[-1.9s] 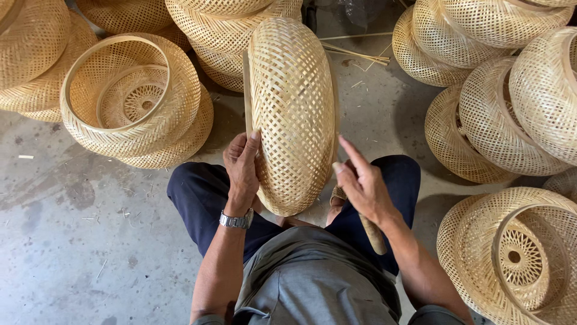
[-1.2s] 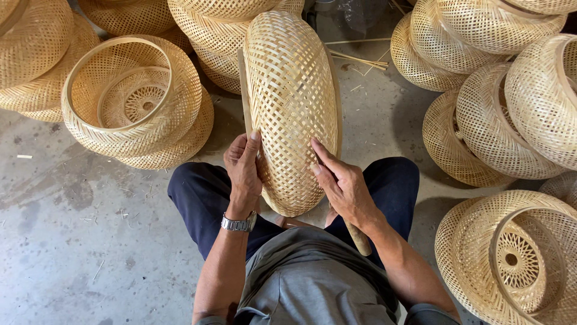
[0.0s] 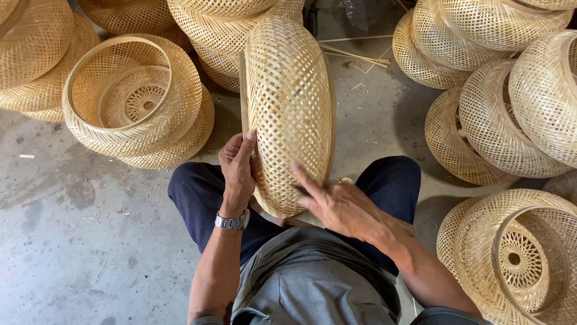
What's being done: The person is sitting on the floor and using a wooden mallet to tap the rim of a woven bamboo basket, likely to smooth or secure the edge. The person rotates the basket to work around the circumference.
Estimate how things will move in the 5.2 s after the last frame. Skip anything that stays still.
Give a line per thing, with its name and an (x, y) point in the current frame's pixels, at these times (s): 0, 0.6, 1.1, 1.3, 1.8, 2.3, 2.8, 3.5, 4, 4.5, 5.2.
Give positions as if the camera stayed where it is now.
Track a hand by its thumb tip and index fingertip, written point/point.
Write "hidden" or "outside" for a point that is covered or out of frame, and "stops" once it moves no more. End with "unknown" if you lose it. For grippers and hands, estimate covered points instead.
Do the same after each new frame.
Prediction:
round woven bamboo basket: (288, 116) (290, 121) (293, 132) (302, 132) (312, 137) (312, 137) (317, 133) (303, 122) (303, 122) (300, 122) (296, 128)
knife with wooden handle: (353, 209) (358, 185) (355, 181) (360, 178) (360, 176) (361, 172) (371, 166) (361, 217) (369, 190) (379, 187) (368, 179)
left hand: (250, 135)/(257, 135) (247, 133)/(255, 135) (250, 133)/(261, 132) (258, 137)/(266, 127) (263, 141)/(275, 146) (265, 143)/(278, 153) (274, 147)/(285, 142) (282, 148)/(289, 145) (262, 143)/(270, 144) (262, 143)/(271, 144) (255, 143)/(264, 140)
right hand: (304, 201)/(302, 163) (342, 145)/(333, 149) (337, 147)/(331, 150) (348, 141)/(340, 142) (345, 140)/(344, 146) (349, 136)/(345, 135) (363, 128)/(359, 132) (360, 177)/(351, 179) (347, 172)/(351, 146) (323, 181)/(322, 134) (331, 148)/(329, 122)

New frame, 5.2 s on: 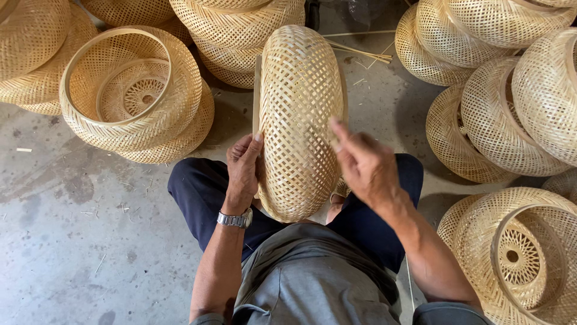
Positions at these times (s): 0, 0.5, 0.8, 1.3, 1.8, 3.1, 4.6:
round woven bamboo basket: (299, 123) (289, 109) (286, 108) (275, 111) (284, 126) (328, 133) (272, 121)
knife with wooden handle: (371, 176) (379, 175) (367, 184) (349, 183) (348, 176) (376, 160) (365, 191)
left hand: (257, 138)/(266, 135) (240, 135)/(249, 130) (237, 133)/(247, 128) (227, 131)/(238, 129) (237, 119)/(248, 120) (280, 140)/(289, 145) (285, 156)/(281, 151)
right hand: (335, 144)/(333, 118) (350, 147)/(359, 115) (337, 161)/(341, 131) (323, 152)/(327, 156) (331, 141)/(326, 149) (372, 122)/(366, 126) (324, 158)/(324, 122)

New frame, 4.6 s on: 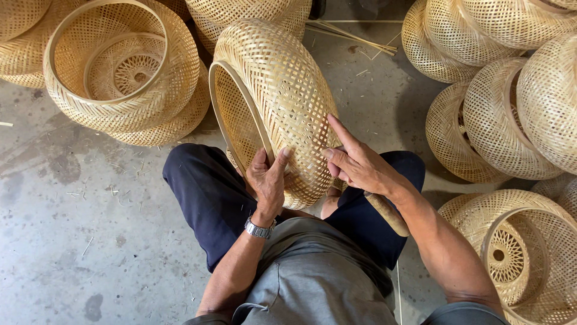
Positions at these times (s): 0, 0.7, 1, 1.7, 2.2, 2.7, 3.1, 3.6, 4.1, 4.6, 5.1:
round woven bamboo basket: (274, 113) (272, 115) (274, 116) (276, 114) (276, 113) (276, 114) (276, 113) (277, 113) (277, 115) (286, 115) (287, 113)
knife with wooden handle: (368, 191) (349, 185) (361, 190) (362, 196) (366, 198) (361, 194) (360, 193) (361, 193) (368, 176) (401, 169) (373, 190)
left hand: (286, 150)/(282, 144) (286, 149)/(283, 145) (286, 149)/(282, 145) (287, 150)/(284, 145) (288, 151)/(284, 145) (288, 150)/(285, 146) (288, 150)/(286, 146) (290, 150)/(287, 145) (293, 147)/(291, 144) (302, 150)/(296, 142) (310, 155)/(305, 146)
right hand: (328, 155)/(329, 117) (317, 154)/(318, 125) (335, 148)/(332, 120) (325, 157)/(329, 123) (326, 156)/(330, 122) (323, 156)/(326, 120) (324, 154)/(327, 118) (323, 153)/(327, 115) (329, 159)/(323, 125) (337, 132)/(330, 106) (333, 156)/(337, 114)

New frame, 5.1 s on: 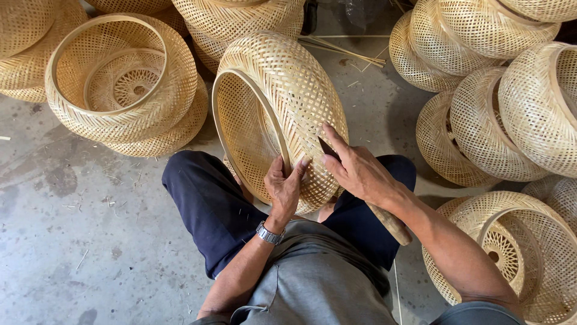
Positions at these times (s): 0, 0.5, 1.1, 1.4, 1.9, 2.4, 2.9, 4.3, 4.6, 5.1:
knife with wooden handle: (364, 192) (356, 193) (381, 158) (379, 163) (371, 163) (371, 163) (372, 164) (378, 168) (380, 167) (365, 187)
right hand: (326, 161)/(329, 121) (317, 159)/(322, 120) (337, 113)/(337, 83) (328, 154)/(311, 119) (317, 155)/(303, 117) (313, 159)/(301, 123) (319, 154)/(301, 129) (331, 154)/(320, 118) (333, 148)/(323, 123) (329, 156)/(328, 118)

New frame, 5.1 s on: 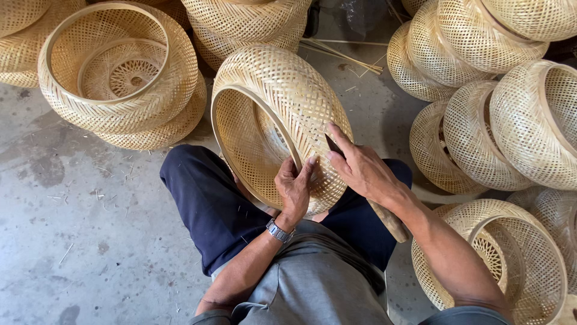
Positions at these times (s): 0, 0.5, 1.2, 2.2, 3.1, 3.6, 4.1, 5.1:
round woven bamboo basket: (282, 128) (282, 131) (294, 132) (299, 132) (294, 132) (291, 130) (291, 130) (282, 130)
knife with wooden handle: (365, 190) (363, 190) (384, 179) (408, 180) (408, 162) (390, 171) (388, 173) (376, 176)
left hand: (311, 160)/(309, 154) (312, 162)/(309, 157) (317, 162)/(312, 146) (326, 151)/(324, 143) (307, 142)/(307, 135) (310, 140)/(311, 132) (301, 138)/(305, 136) (283, 129)/(282, 121)
right hand: (331, 157)/(332, 120) (324, 155)/(325, 120) (342, 161)/(337, 134) (358, 163)/(351, 123) (372, 127)/(375, 93) (341, 156)/(333, 117) (338, 157)/(325, 131) (341, 151)/(345, 114)

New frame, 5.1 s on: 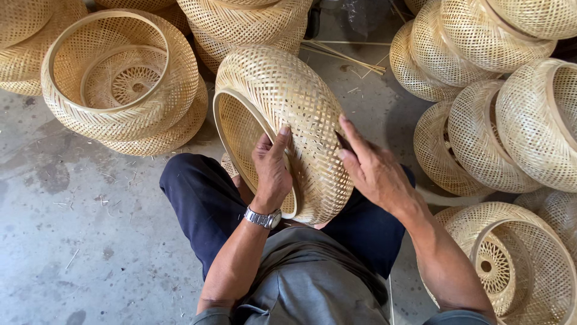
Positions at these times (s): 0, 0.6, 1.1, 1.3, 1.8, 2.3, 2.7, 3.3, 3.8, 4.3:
round woven bamboo basket: (284, 133) (275, 107) (284, 104) (283, 102) (276, 98) (274, 107) (276, 99) (270, 96) (266, 97) (273, 96)
knife with wooden handle: (379, 179) (362, 188) (364, 196) (350, 211) (348, 215) (372, 207) (350, 218) (350, 220) (362, 196) (341, 214)
left hand: (285, 132)/(285, 123) (263, 137)/(265, 125) (257, 128)/(261, 118) (263, 130)/(265, 118) (271, 132)/(270, 119) (255, 128)/(256, 117) (257, 131)/(259, 118) (262, 131)/(262, 117) (250, 128)/(251, 115) (249, 126)/(251, 113)
right hand: (343, 154)/(347, 116) (332, 169)/(340, 129) (332, 175)/(336, 138) (322, 182)/(328, 142) (319, 176)/(323, 141) (357, 160)/(361, 133) (319, 183)/(332, 142) (318, 177)/(327, 140) (362, 152)/(368, 128) (317, 179)/(325, 142)

